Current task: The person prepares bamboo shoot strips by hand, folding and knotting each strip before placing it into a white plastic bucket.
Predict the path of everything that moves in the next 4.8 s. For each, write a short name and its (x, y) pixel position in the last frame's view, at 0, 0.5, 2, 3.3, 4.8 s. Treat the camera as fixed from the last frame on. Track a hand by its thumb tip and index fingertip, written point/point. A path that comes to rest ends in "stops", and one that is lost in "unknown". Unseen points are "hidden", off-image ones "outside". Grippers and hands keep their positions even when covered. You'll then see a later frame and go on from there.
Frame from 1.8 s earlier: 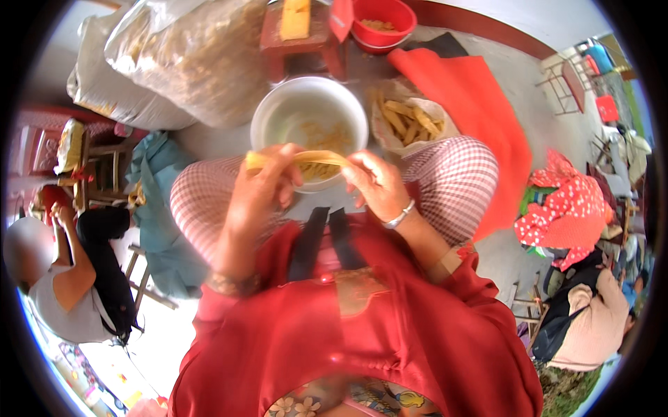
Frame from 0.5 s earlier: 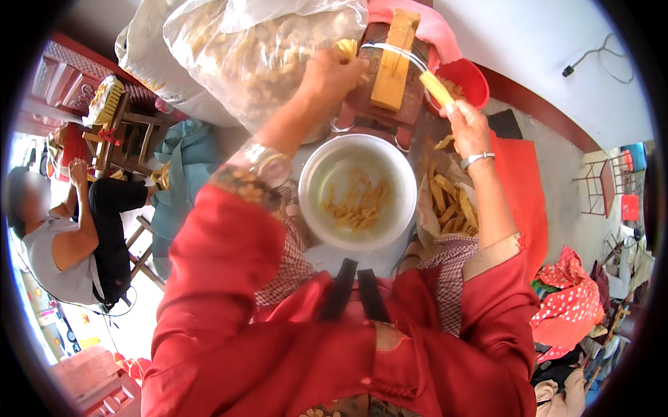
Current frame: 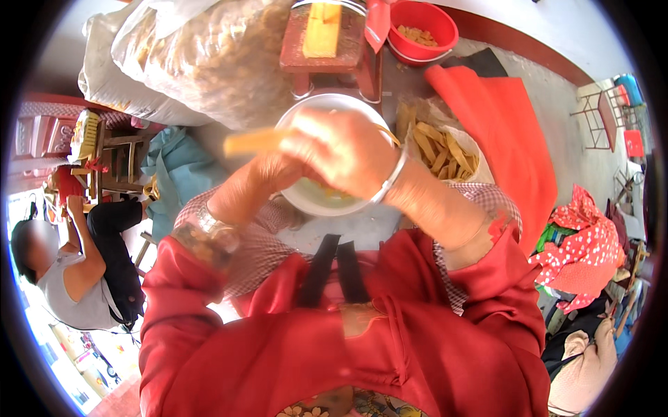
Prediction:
yellow bamboo shoot strip: (261, 141) (333, 89) (356, 108) (325, 88) (354, 53)
left hand: (328, 129)/(337, 145) (356, 108)/(366, 119) (365, 109)/(372, 72) (295, 64)/(313, 75) (341, 107)/(328, 131)
right hand: (291, 141)/(296, 136) (353, 115)/(348, 120) (374, 81)/(371, 65) (353, 110)/(353, 116) (365, 63)/(361, 74)

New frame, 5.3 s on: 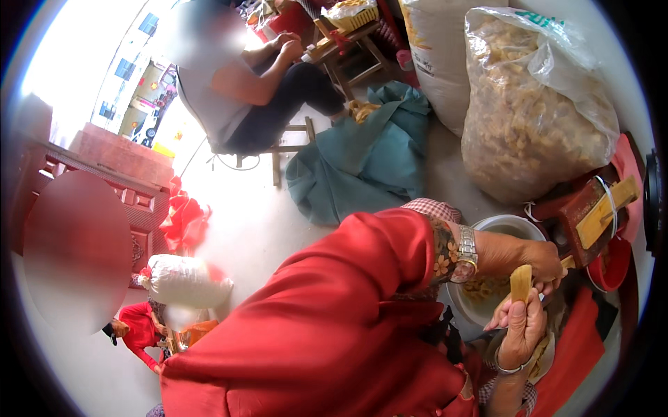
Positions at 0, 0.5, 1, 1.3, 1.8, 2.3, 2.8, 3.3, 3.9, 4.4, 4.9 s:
yellow bamboo shoot strip: (521, 284) (577, 279) (567, 282) (572, 279) (580, 274) (580, 260) (597, 217) (564, 228) (581, 225) (618, 203) (575, 237)
left hand: (542, 298)/(546, 292) (562, 283)/(561, 273) (564, 278)/(566, 265) (584, 273)/(589, 263) (586, 276)/(591, 269) (589, 220)/(588, 252) (591, 200)/(589, 230) (588, 218)/(571, 230) (582, 193)/(579, 199) (615, 187)/(610, 187) (570, 248)/(561, 249)
right hand: (522, 300)/(508, 307) (594, 281)/(585, 273) (593, 278)/(585, 270) (598, 279)/(597, 261) (589, 278)/(594, 264) (600, 281)/(592, 249) (587, 273)/(581, 257) (570, 257)/(563, 252) (588, 264)/(577, 279) (624, 234)/(622, 239) (582, 259)/(583, 263)

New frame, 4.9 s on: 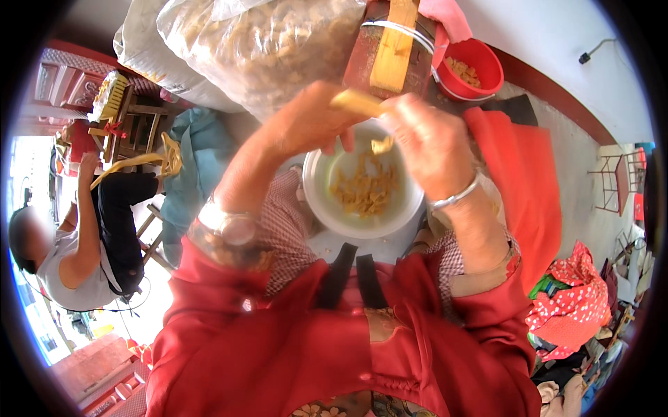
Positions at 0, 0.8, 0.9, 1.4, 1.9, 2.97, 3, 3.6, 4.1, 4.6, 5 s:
yellow bamboo shoot strip: (363, 106) (411, 106) (399, 107) (420, 132) (430, 134) (392, 124) (393, 124) (396, 131) (423, 111) (395, 121) (425, 151)
left hand: (370, 118)/(369, 126) (367, 79)/(389, 94) (369, 82)/(387, 99) (404, 145)/(416, 144) (412, 133)/(409, 164) (398, 118)/(410, 107) (397, 118)/(410, 106) (407, 123)/(417, 111) (417, 138)/(426, 135) (396, 133)/(399, 151) (426, 166)/(424, 183)
right hand: (386, 118)/(393, 118) (414, 124)/(387, 143) (401, 128)/(383, 136) (424, 131)/(418, 135) (426, 138)/(433, 119) (419, 129)/(407, 110) (418, 131)/(406, 111) (402, 134)/(396, 132) (431, 118)/(421, 109) (430, 126)/(428, 119) (436, 120)/(431, 115)

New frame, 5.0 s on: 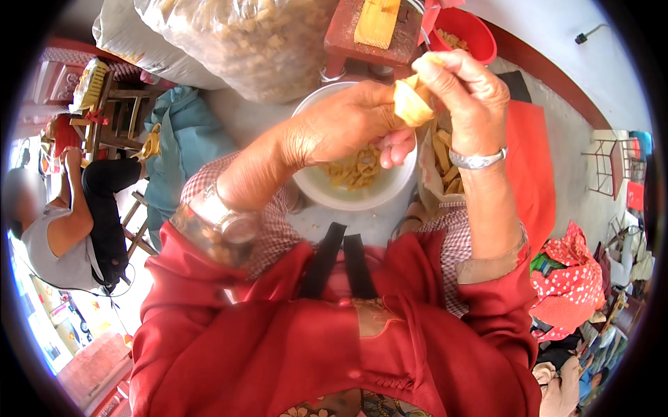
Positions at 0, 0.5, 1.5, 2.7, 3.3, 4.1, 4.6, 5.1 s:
yellow bamboo shoot strip: (414, 99) (446, 97) (444, 69) (424, 42) outside outside (421, 112) hidden
left hand: (417, 114)/(415, 137) (434, 129)/(427, 160) (434, 87)/(438, 122) (393, 42)/(394, 70) outside outside (413, 109)/(412, 97) (384, 146)/(398, 120)
right hand: (426, 64)/(420, 60) (471, 48)/(447, 60) (461, 40)/(446, 49) (428, 27)/(425, 36) outside (491, 27)/(490, 32) (461, 98)/(456, 102) (447, 151)/(448, 137)

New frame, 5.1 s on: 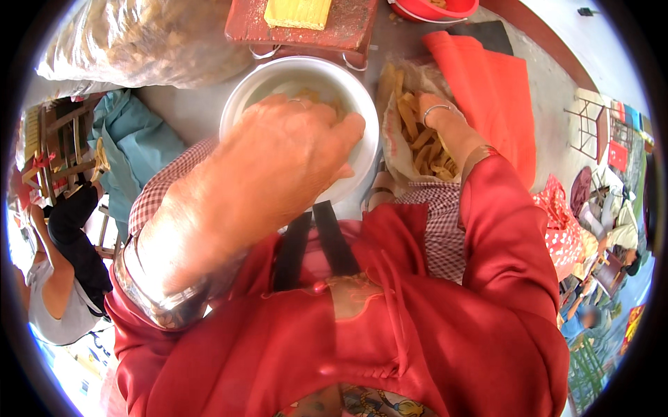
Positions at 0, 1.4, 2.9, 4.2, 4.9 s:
long yellow bamboo shoot strip: hidden (424, 114) (418, 204) (403, 190) (352, 165)
left hand: (328, 168)/(345, 130) (351, 212)/(344, 181) (390, 209)/(401, 194) (439, 227)/(434, 141) (284, 138)/(405, 163)
right hand: (414, 116)/(416, 99) (421, 147)/(398, 141) (518, 184)/(472, 131) (457, 167)/(396, 139) (527, 165)/(460, 148)

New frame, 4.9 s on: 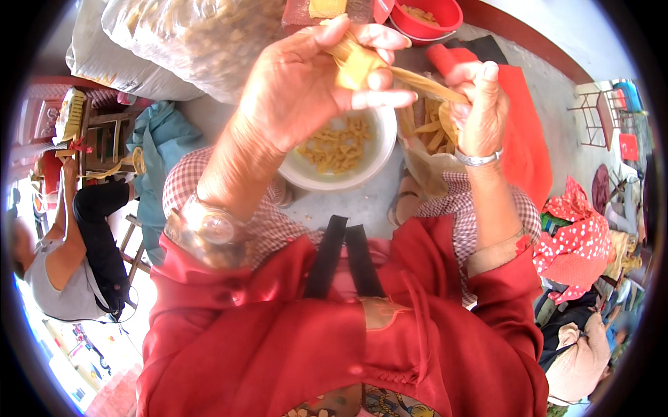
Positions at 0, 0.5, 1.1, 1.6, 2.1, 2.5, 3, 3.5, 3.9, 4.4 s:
long yellow bamboo shoot strip: (371, 69) (343, 73) (346, 60) outside (385, 1) (418, 124) (427, 149) (463, 167) (376, 121) (385, 194)
left hand: (332, 11)/(393, 29) (321, 28)/(371, 51) (345, 27)/(357, 55) outside outside (344, 110)/(339, 109) (421, 145)/(413, 159) (322, 157)/(353, 163) (352, 115)/(345, 95) (396, 168)/(392, 140)
right hand: (496, 64)/(452, 80) (390, 88)/(390, 118) (384, 78)/(376, 106) outside/(389, 22) (391, 5)/(398, 12) (321, 128)/(335, 133) (322, 236)/(318, 231) (443, 301)/(437, 291) (403, 98)/(383, 116) (412, 151)/(371, 186)

